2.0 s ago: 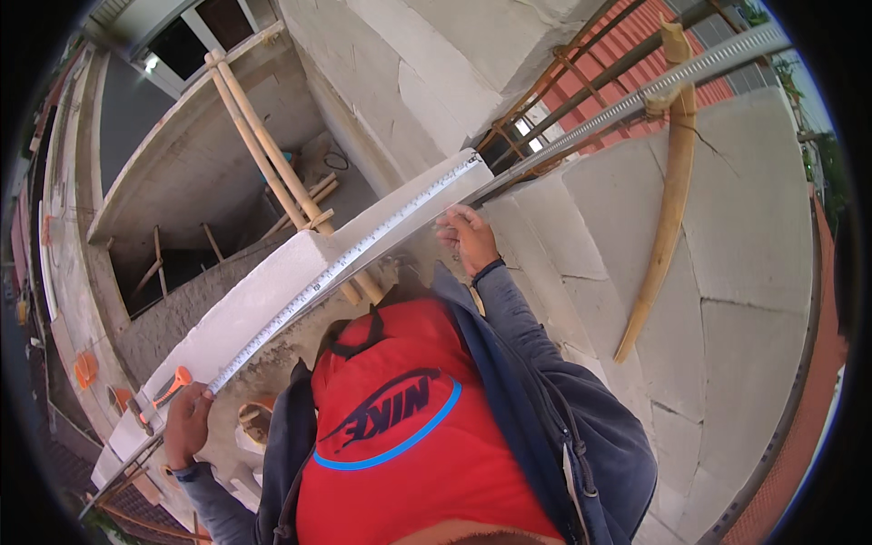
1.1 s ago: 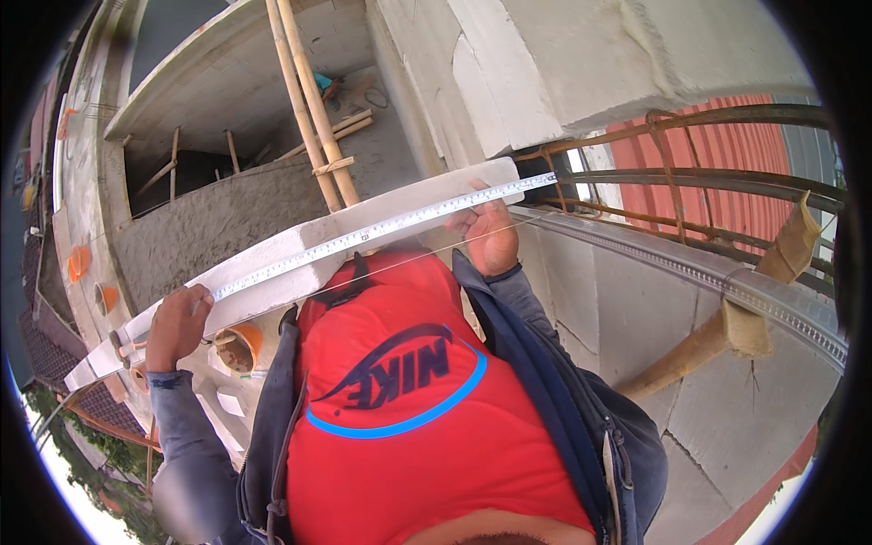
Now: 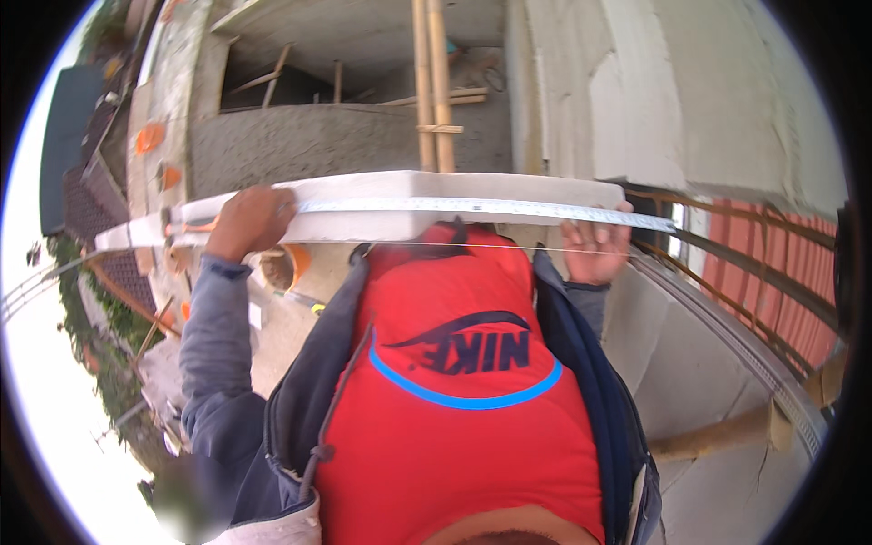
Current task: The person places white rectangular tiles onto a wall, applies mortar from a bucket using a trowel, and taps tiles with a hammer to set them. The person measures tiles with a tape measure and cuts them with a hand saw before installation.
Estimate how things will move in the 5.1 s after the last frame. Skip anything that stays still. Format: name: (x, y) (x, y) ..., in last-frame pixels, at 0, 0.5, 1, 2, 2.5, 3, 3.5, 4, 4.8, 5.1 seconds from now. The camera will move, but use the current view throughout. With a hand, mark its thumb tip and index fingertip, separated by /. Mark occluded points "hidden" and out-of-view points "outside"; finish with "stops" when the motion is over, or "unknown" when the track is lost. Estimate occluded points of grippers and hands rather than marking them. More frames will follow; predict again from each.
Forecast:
tape measure: (294, 207) (294, 212) (296, 210) (298, 209) (295, 212) (298, 219) (240, 262) (348, 407) (296, 421) (275, 409)
left hand: (289, 209)/(285, 203) (292, 210)/(291, 206) (290, 212)/(287, 209) (286, 213)/(281, 210) (287, 207)/(283, 204) (284, 198)/(281, 189) (238, 267)/(241, 271) (346, 412)/(351, 404) (297, 419)/(306, 417) (278, 408)/(285, 406)
right hand: (627, 219)/(624, 207) (631, 215)/(627, 199) (632, 211)/(626, 202) (609, 208)/(596, 191) (602, 194)/(584, 177) (585, 203)/(573, 195) (522, 248)/(509, 235) (279, 340)/(285, 293) (258, 374)/(257, 369) (253, 383)/(253, 378)

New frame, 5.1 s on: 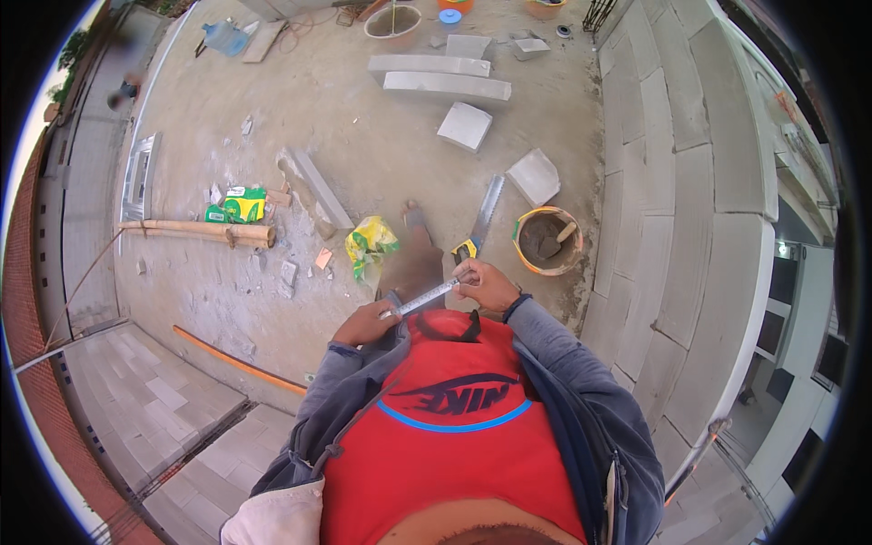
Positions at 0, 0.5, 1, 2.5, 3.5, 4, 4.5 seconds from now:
tape measure: (396, 313) (316, 147) (293, 177) (333, 134) (362, 129) (357, 143) (368, 145)
long white rectangular block: (447, 86) (447, 86) (447, 86) (447, 86) (446, 110) (434, 119) (430, 125)
left hand: (398, 317)/(394, 313) (331, 143)/(323, 144) (307, 176)/(301, 179) (340, 136)/(340, 129) (368, 124)/(367, 121) (363, 138)/(362, 134) (372, 144)/(371, 142)
right hand: (455, 290)/(454, 272) (491, 213)/(499, 210) (489, 142)/(494, 144) (494, 117)/(504, 121) (480, 108)/(501, 115) (473, 130)/(490, 135) (480, 132)/(498, 128)

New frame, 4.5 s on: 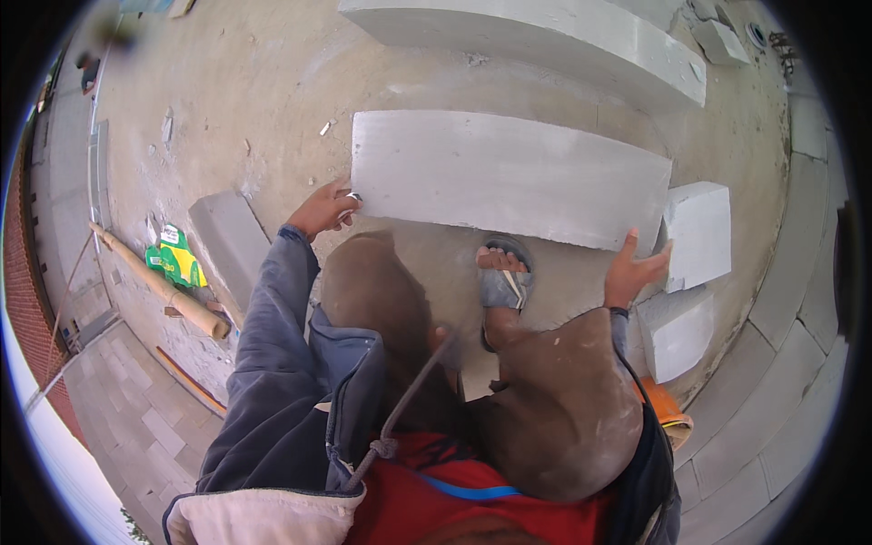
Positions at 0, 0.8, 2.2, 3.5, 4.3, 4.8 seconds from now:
tape measure: (352, 200) (413, 183) (344, 167) (349, 160) (361, 198) (347, 251)
left hand: (359, 206)/(360, 182) (426, 212)/(411, 162) (345, 168)/(346, 166) (349, 158)/(350, 165) (358, 200)/(357, 206) (360, 263)/(355, 227)
right hand: (628, 228)/(667, 231) (411, 189)/(417, 180) (574, 129)/(569, 117) (573, 118)/(569, 109) (583, 161)/(578, 154) (573, 252)/(580, 234)

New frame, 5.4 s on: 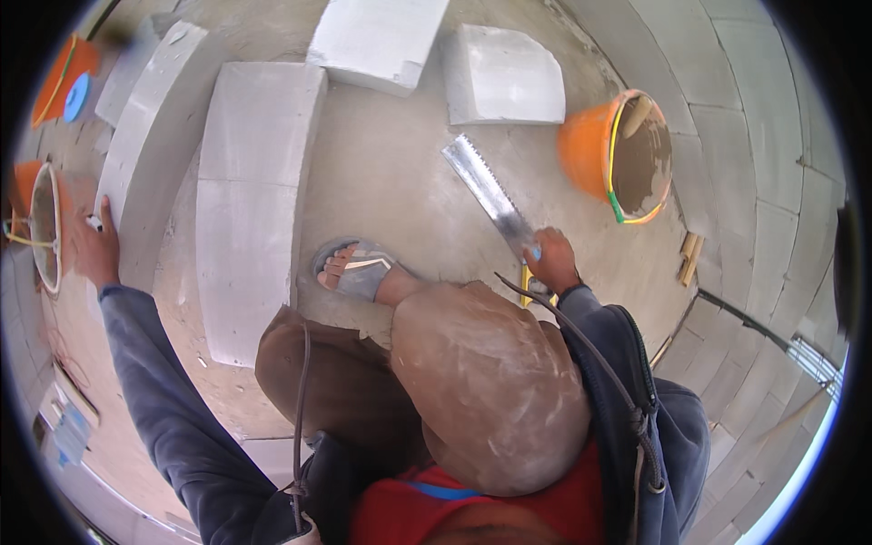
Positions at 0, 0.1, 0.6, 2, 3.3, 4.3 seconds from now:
hand saw with yellow handle: (501, 211) (501, 216) (483, 180) (342, 176) (355, 179) (342, 170)
left hand: (107, 196)/(83, 202) (118, 201)/(88, 206) (245, 194)/(194, 209) (213, 194)/(209, 220) (210, 216)/(211, 223) (210, 213)/(209, 221)
right hand: (523, 246)/(531, 234) (525, 289)/(537, 275) (575, 290)/(583, 276) (432, 187)/(425, 174) (432, 192)/(435, 183) (430, 184)/(434, 178)

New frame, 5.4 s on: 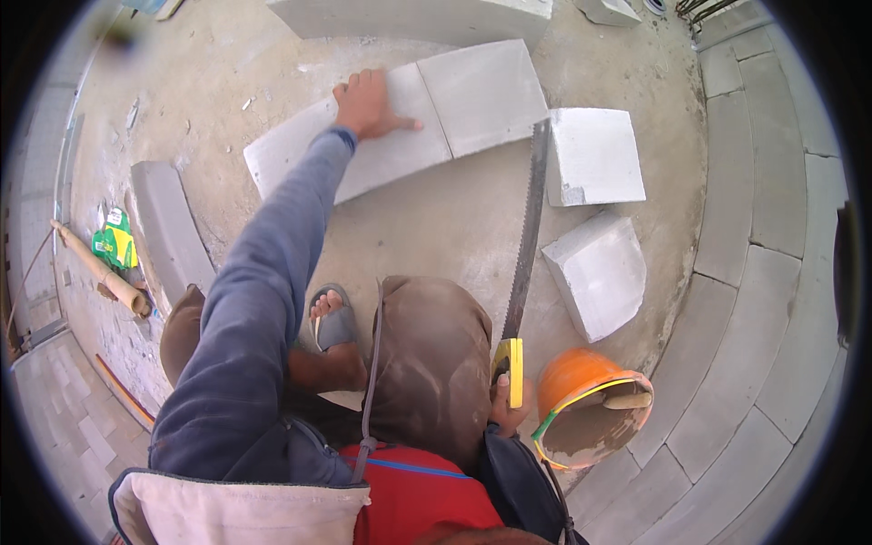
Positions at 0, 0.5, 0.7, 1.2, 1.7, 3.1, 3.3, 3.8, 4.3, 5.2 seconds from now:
long white rectangular block: (399, 120) (422, 166) (422, 174) (422, 176) (424, 172) (421, 167) (418, 155) (414, 147) (408, 129) (400, 135)
hand saw with yellow handle: (523, 266) (494, 210) (483, 205) (491, 214) (485, 222) (478, 182) (524, 273) (479, 174) (544, 263) (595, 68)
left hand: (416, 124)/(383, 79) (417, 205)/(402, 129) (415, 210)/(406, 136) (413, 205)/(407, 135) (410, 207)/(400, 136) (407, 198)/(394, 128) (405, 180)/(389, 112) (398, 169)/(383, 104) (402, 127)/(390, 88) (287, 213)/(293, 216)
right hand: (502, 379)/(505, 388) (515, 316)/(527, 331) (508, 306)/(524, 322) (517, 318)/(534, 336) (503, 311)/(516, 319) (518, 279)/(525, 286) (539, 337)/(545, 332) (517, 267)/(528, 278) (557, 385)/(560, 395) (530, 111)/(550, 110)

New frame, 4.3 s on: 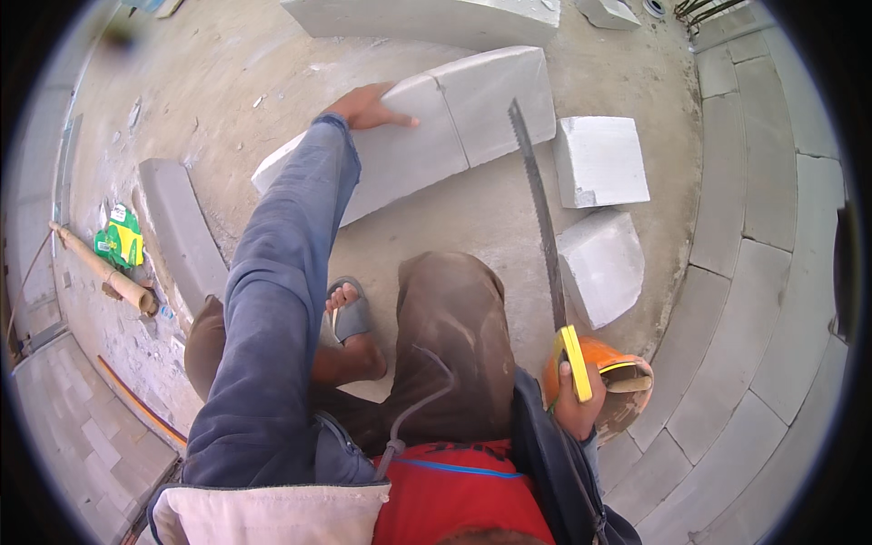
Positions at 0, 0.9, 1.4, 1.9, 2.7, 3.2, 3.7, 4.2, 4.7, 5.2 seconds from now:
long white rectangular block: (416, 129) (405, 134) (393, 149) (383, 108) (385, 108) (384, 110) (381, 108) (384, 108) (387, 106) (382, 95)
hand saw with yellow handle: (549, 252) (590, 70) (563, 57) (546, 64) (429, 124) (448, 170) (437, 137) (477, 241) (454, 171) (589, 356)
left hand: (413, 128)/(398, 91) (299, 212)/(302, 215) (270, 207)/(276, 218) (253, 130)/(239, 143) (388, 77)/(370, 73) (388, 74)/(369, 69) (387, 73)/(367, 68) (383, 69)/(364, 65) (385, 69)/(369, 64) (381, 82)/(362, 68)
right hand: (566, 363)/(569, 373) (531, 111)/(549, 110) (537, 115)/(556, 111) (529, 166)/(533, 171) (453, 214)/(483, 199) (452, 238)/(474, 210) (449, 221)/(466, 196) (481, 299)/(500, 267) (470, 262)/(486, 229) (564, 375)/(596, 354)

